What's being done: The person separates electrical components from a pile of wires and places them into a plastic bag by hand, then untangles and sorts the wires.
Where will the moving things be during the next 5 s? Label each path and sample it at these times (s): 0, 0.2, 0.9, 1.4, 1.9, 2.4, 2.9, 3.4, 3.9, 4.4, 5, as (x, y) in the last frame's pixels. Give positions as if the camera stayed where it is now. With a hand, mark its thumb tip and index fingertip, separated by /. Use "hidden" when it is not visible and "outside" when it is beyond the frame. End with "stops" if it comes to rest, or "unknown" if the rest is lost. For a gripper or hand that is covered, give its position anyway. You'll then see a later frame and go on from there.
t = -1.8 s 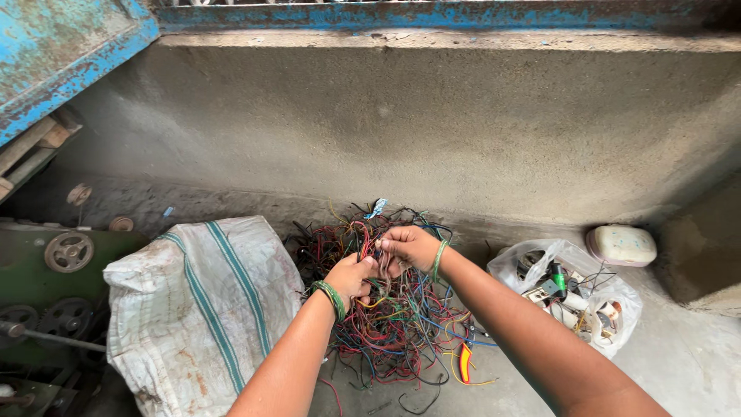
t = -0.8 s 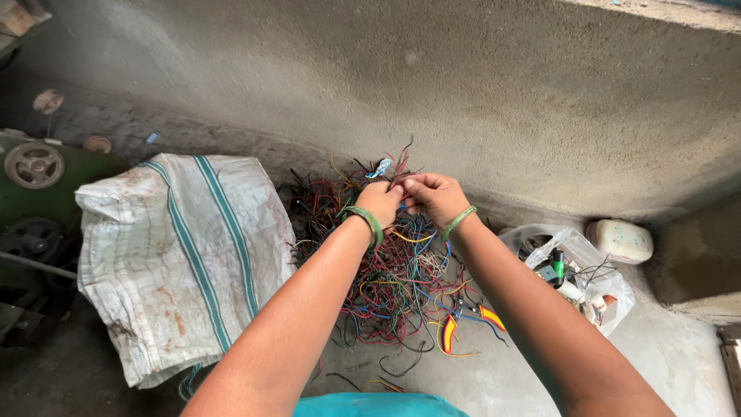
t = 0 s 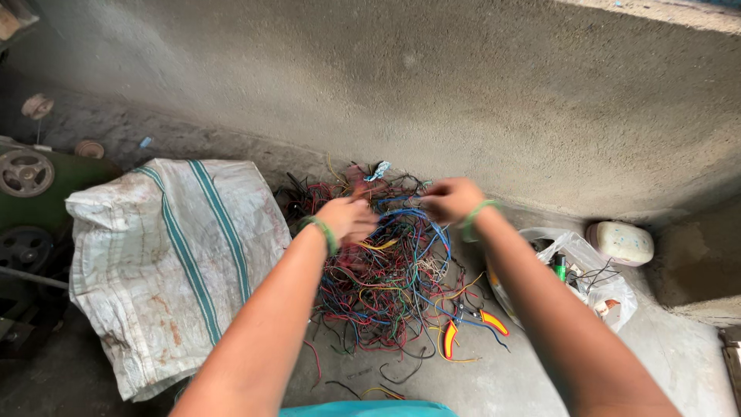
small bundle of colored wires: (359, 203) (376, 197) (364, 219) (388, 207) (366, 243) (376, 238) (364, 235) (356, 235) (379, 230) (387, 227) (388, 225)
green wire: hidden hidden hidden (404, 192) (449, 185) (459, 207) (432, 213) (429, 235) (443, 232) hidden hidden
left hand: (364, 203)/(371, 211) (383, 201)/(388, 208) (364, 222)/(370, 230) (390, 211)/(396, 219) (370, 249)/(375, 258) (378, 249)/(381, 255) (364, 245)/(360, 252) (357, 246)/(353, 254) (375, 239)/(366, 241) (384, 236)/(374, 245) (401, 239)/(387, 239)
right hand: (427, 196)/(428, 196) (389, 192)/(393, 194) (383, 240)/(387, 245) (414, 172)/(412, 179) (536, 106)/(530, 117) (553, 118)/(547, 128) (514, 148)/(514, 148) (476, 236)/(480, 234) (486, 236)/(492, 237) (408, 244)/(404, 233) (411, 229)/(408, 226)

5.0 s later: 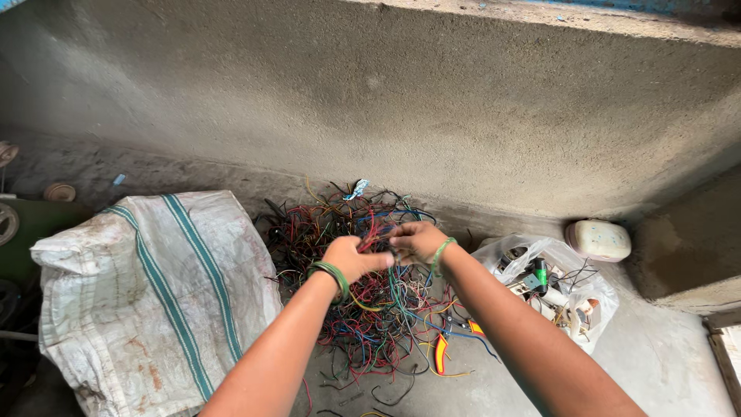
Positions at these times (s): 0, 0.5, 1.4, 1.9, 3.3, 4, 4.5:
small bundle of colored wires: (368, 241) (367, 226) (339, 221) (326, 197) (285, 165) (350, 187) (347, 183)
left hand: (382, 254)/(369, 254) (375, 240)/(367, 239) (351, 227)/(341, 231) (342, 202)/(336, 207) (299, 164)/(297, 169) (353, 189)/(365, 195) (346, 180)/(357, 195)
right hand: (393, 242)/(390, 238) (384, 241)/(377, 239) (380, 235)/(382, 231) (421, 275)/(420, 272) (442, 273)/(442, 271) (360, 205)/(359, 222) (346, 245)/(340, 231)

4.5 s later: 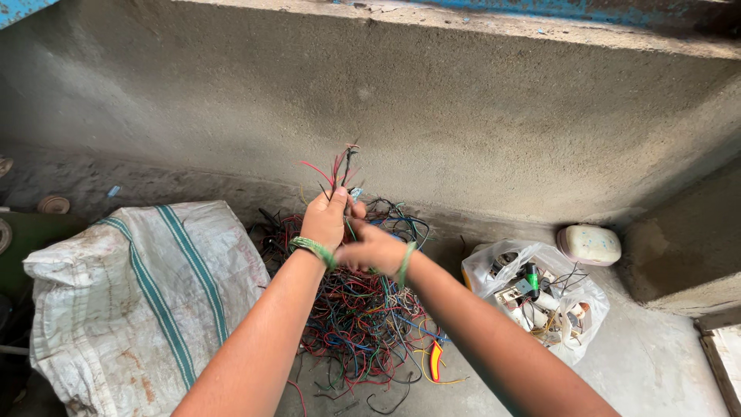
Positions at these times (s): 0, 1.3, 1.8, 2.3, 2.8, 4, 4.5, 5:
small bundle of colored wires: (339, 189) (265, 168) (332, 223) (325, 210) (370, 246) (218, 169) (308, 207) (326, 210)
left hand: (339, 186)/(350, 201) (276, 163)/(274, 178) (344, 232)/(337, 243) (329, 211)/(336, 223) (372, 249)/(368, 262) (212, 154)/(225, 173) (319, 212)/(320, 221) (337, 207)/(332, 217)
right hand: (338, 251)/(333, 236) (345, 271)/(339, 274) (451, 144)/(448, 158) (427, 203)/(428, 220) (405, 197)/(415, 206) (361, 314)/(361, 300) (369, 224)/(362, 234) (346, 247)/(352, 247)

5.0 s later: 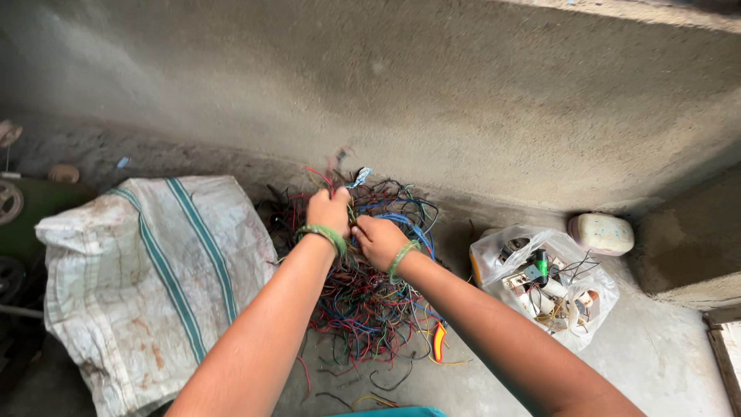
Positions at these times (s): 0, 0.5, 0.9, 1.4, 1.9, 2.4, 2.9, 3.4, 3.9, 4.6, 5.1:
small bundle of colored wires: (335, 191) (261, 165) (304, 190) (340, 212) (294, 174) (309, 184) (317, 186) (367, 216) (367, 236) (338, 213) (333, 216)
left hand: (345, 189)/(340, 199) (274, 163)/(280, 173) (321, 185)/(312, 196) (351, 212)/(349, 217) (313, 171)/(309, 177) (322, 178)/(325, 185) (330, 184)/(327, 193) (374, 223)/(376, 226) (374, 247)/(372, 249) (352, 218)/(354, 222) (343, 226)/(340, 228)
right hand: (354, 229)/(360, 229) (364, 271)/(366, 270) (367, 271)/(364, 263) (364, 218)/(362, 220) (369, 248)/(367, 254) (370, 272)/(374, 256) (373, 283)/(375, 278) (384, 247)/(385, 249) (450, 169)/(453, 170) (381, 224)/(389, 222) (372, 239)/(382, 242)

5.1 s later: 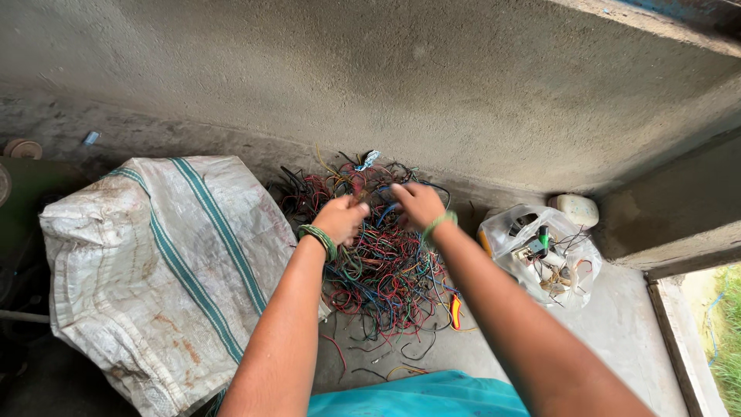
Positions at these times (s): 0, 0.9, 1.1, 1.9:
small bundle of colored wires: (357, 199) (362, 200) (347, 181) (354, 190)
left hand: (367, 209)/(363, 211) (377, 198)/(375, 207) (359, 183)/(359, 193) (363, 192)/(360, 203)
right hand: (386, 222)/(393, 226) (376, 209)/(377, 214) (371, 226)/(371, 230) (401, 283)/(403, 283)

